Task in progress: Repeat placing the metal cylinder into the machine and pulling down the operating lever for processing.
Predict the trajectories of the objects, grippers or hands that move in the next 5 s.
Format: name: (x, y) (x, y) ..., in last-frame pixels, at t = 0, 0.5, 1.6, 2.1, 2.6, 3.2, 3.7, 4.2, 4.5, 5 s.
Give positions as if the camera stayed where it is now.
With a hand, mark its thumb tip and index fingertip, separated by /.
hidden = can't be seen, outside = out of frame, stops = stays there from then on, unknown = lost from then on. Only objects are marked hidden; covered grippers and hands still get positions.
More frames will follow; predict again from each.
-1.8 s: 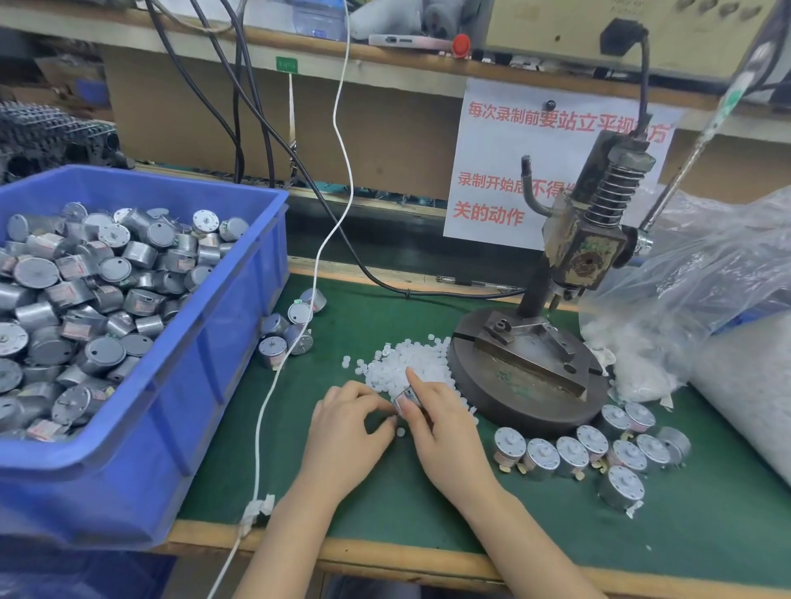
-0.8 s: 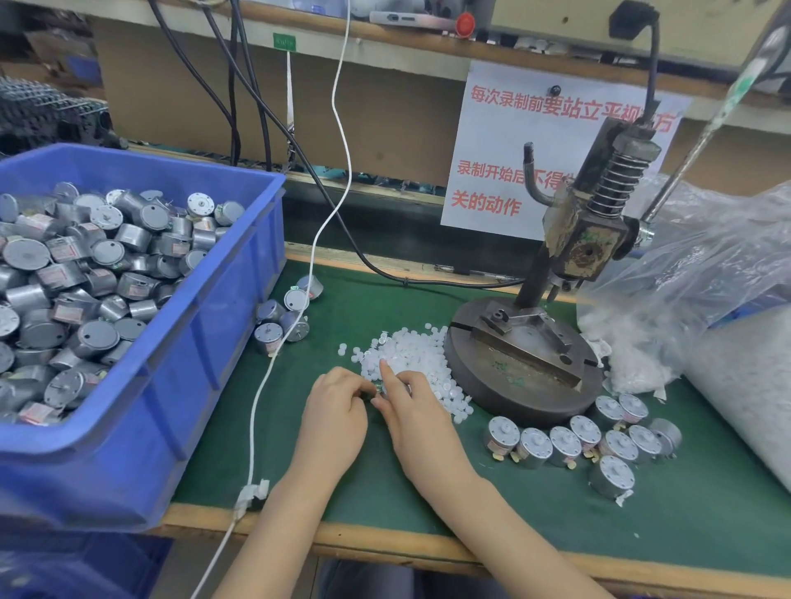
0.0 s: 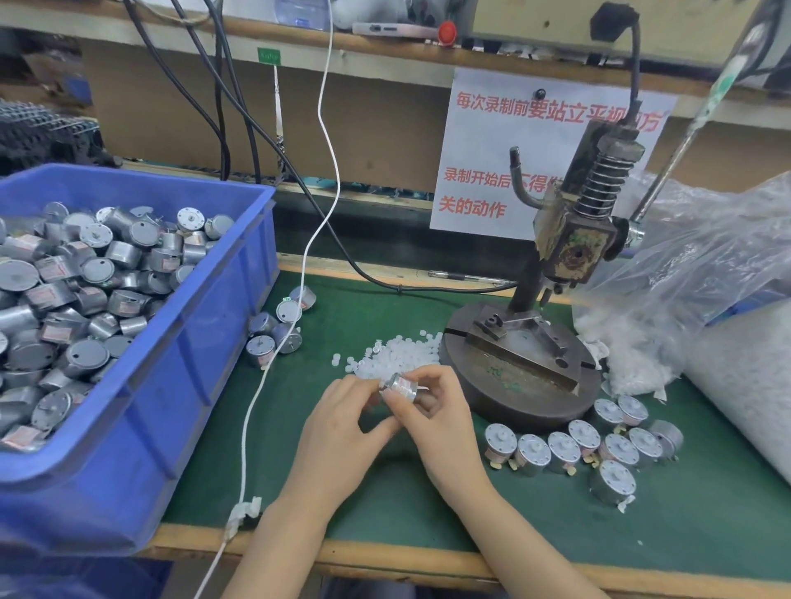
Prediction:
silver metal cylinder: (400, 389) (406, 393) (533, 328) (534, 332) (534, 332) (536, 327) (509, 347) (467, 440) stops
metal press lever with green tape: (696, 128) (696, 128) (696, 128) (696, 126) (772, 197) (695, 131) stops
left hand: (401, 415)/(387, 396) (397, 410)/(398, 375) (396, 419)/(391, 397) (389, 401)/(389, 413) (389, 404)/(385, 409) (389, 424)/(383, 426) (384, 418)/(379, 424) (381, 412)/(373, 420) (376, 409)/(370, 417) (369, 403)/(368, 409)
right hand: (383, 393)/(405, 379) (400, 389)/(417, 350) (519, 328)/(531, 306) (622, 253)/(646, 215) (690, 200)/(703, 204) (523, 315)/(533, 315) (490, 340)/(501, 317) (439, 442)/(445, 408) (427, 435)/(429, 407) (325, 330)/(311, 313)

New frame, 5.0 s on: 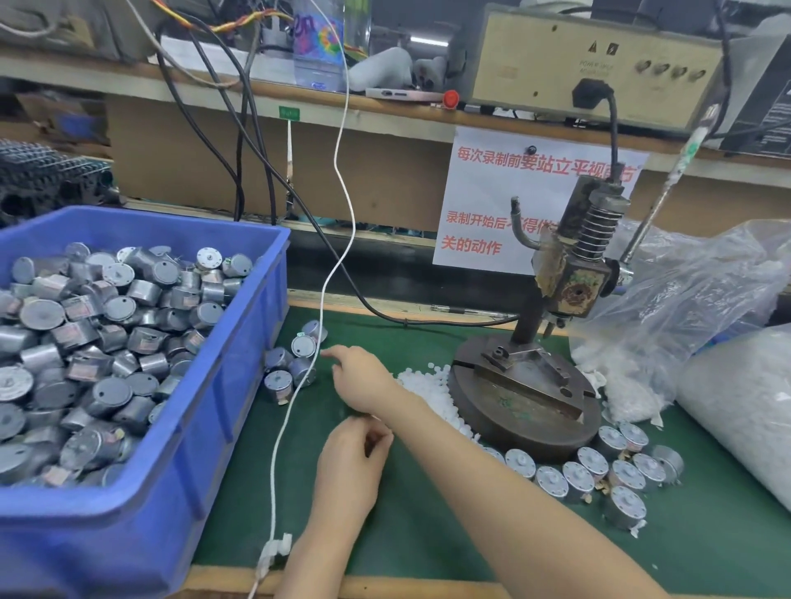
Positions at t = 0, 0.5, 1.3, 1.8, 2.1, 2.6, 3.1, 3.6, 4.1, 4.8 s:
silver metal cylinder: (303, 372) (307, 384) (414, 429) (398, 432) (400, 432) (402, 433) (404, 433) (408, 435) (401, 435) (406, 450)
left hand: (387, 435)/(388, 441) (373, 436)/(378, 425) (389, 434)/(394, 441) (360, 429)/(382, 421) (359, 428)/(382, 424) (358, 428)/(380, 424) (359, 429)/(373, 427) (389, 446)/(409, 428) (406, 442)/(410, 415) (392, 423)/(393, 402)
right hand: (340, 364)/(324, 347) (290, 392)/(308, 370) (393, 423)/(398, 402) (396, 427)/(386, 392) (392, 430)/(380, 394) (383, 439)/(377, 398) (379, 441)/(373, 403) (404, 417)/(395, 398) (407, 435)/(384, 393) (390, 457)/(384, 427)

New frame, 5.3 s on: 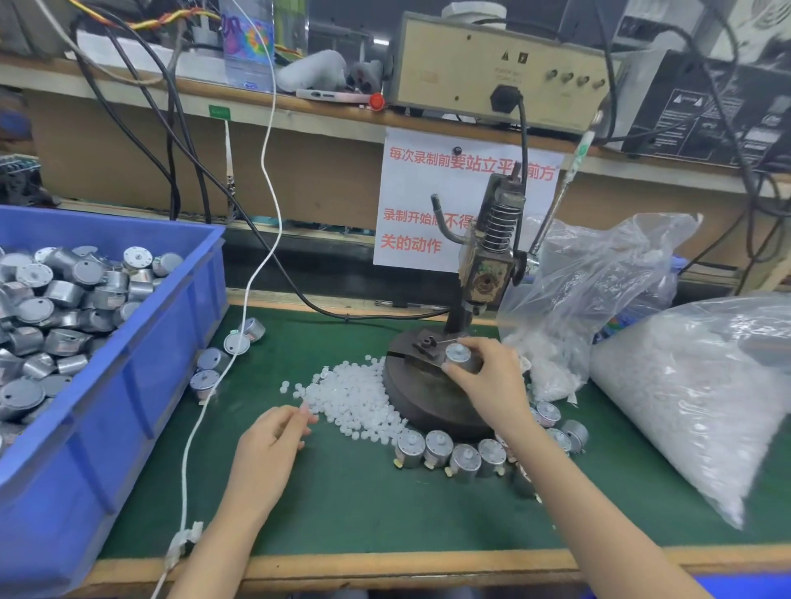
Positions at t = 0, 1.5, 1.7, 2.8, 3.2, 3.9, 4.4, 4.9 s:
silver metal cylinder: (461, 358) (460, 351) (460, 351) (459, 353) (441, 417) (425, 474) hidden hidden
metal press lever with green tape: (566, 183) (614, 233) (619, 232) (565, 184) stops
left hand: (303, 406)/(318, 423) (329, 411)/(338, 421) (330, 411)/(338, 420) (328, 411)/(331, 399) (324, 411)/(328, 403) (327, 411)/(326, 403) (318, 413)/(314, 408) (322, 408)/(325, 412)
right hand: (444, 361)/(457, 340) (542, 247)/(550, 248) (545, 247)/(549, 248) (450, 352)/(460, 342) (425, 419)/(431, 383) (396, 466)/(400, 423) (276, 360)/(275, 333) (253, 341)/(239, 314)

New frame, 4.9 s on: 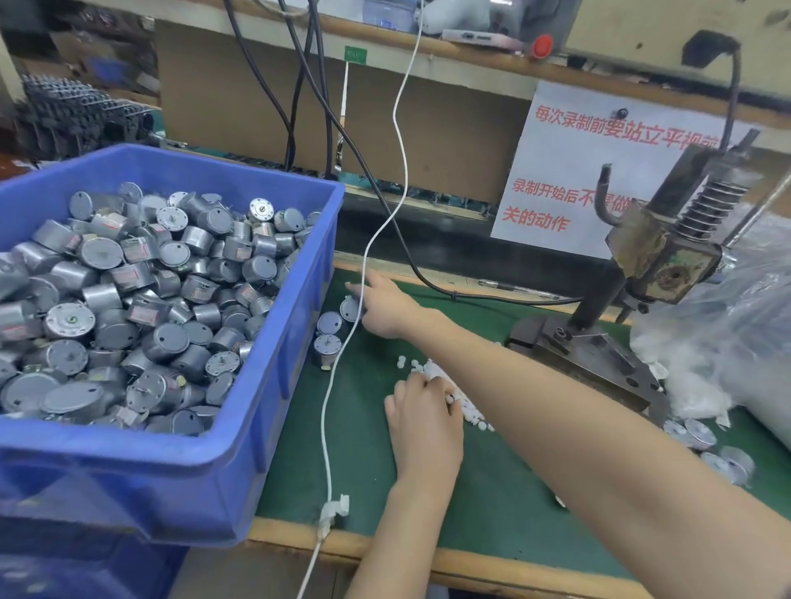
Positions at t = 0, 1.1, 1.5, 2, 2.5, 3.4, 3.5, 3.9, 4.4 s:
silver metal cylinder: hidden (425, 328) (458, 383) (456, 412) (463, 407) (477, 400) (495, 398) (555, 361) (601, 352)
left hand: (446, 391)/(448, 395) (444, 395)/(451, 391) (436, 413)/(451, 376) (417, 406)/(435, 378) (411, 396)/(430, 384) (409, 399)/(432, 399) (422, 382)/(441, 381) (431, 393)/(435, 380) (435, 385)/(434, 373)
right hand: (364, 309)/(349, 279) (417, 324)/(416, 303) (453, 373)/(448, 361) (452, 396)/(450, 357) (429, 405)/(430, 362) (451, 400)/(462, 376) (468, 397)/(483, 381) (529, 356)/(570, 315) (582, 353)/(603, 323)

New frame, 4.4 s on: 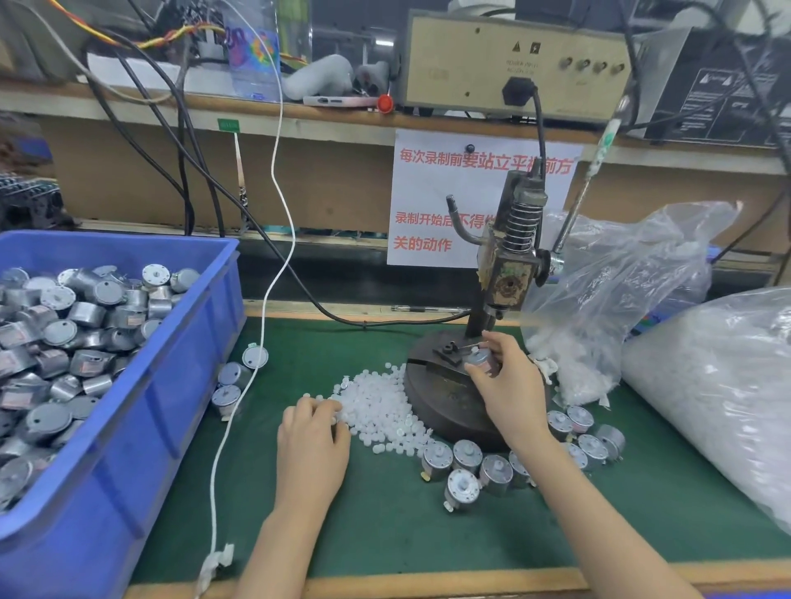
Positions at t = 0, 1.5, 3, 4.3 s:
silver metal cylinder: (480, 359) (481, 356) (481, 356) (426, 479)
metal press lever with green tape: (592, 174) (612, 175) (584, 178) (584, 178)
left hand: (335, 416)/(336, 405) (353, 418)/(359, 410) (366, 406)/(373, 385) (351, 431)/(350, 431)
right hand: (465, 363)/(481, 332) (566, 212)/(575, 207) (530, 332)/(531, 313) (415, 521)/(421, 476)

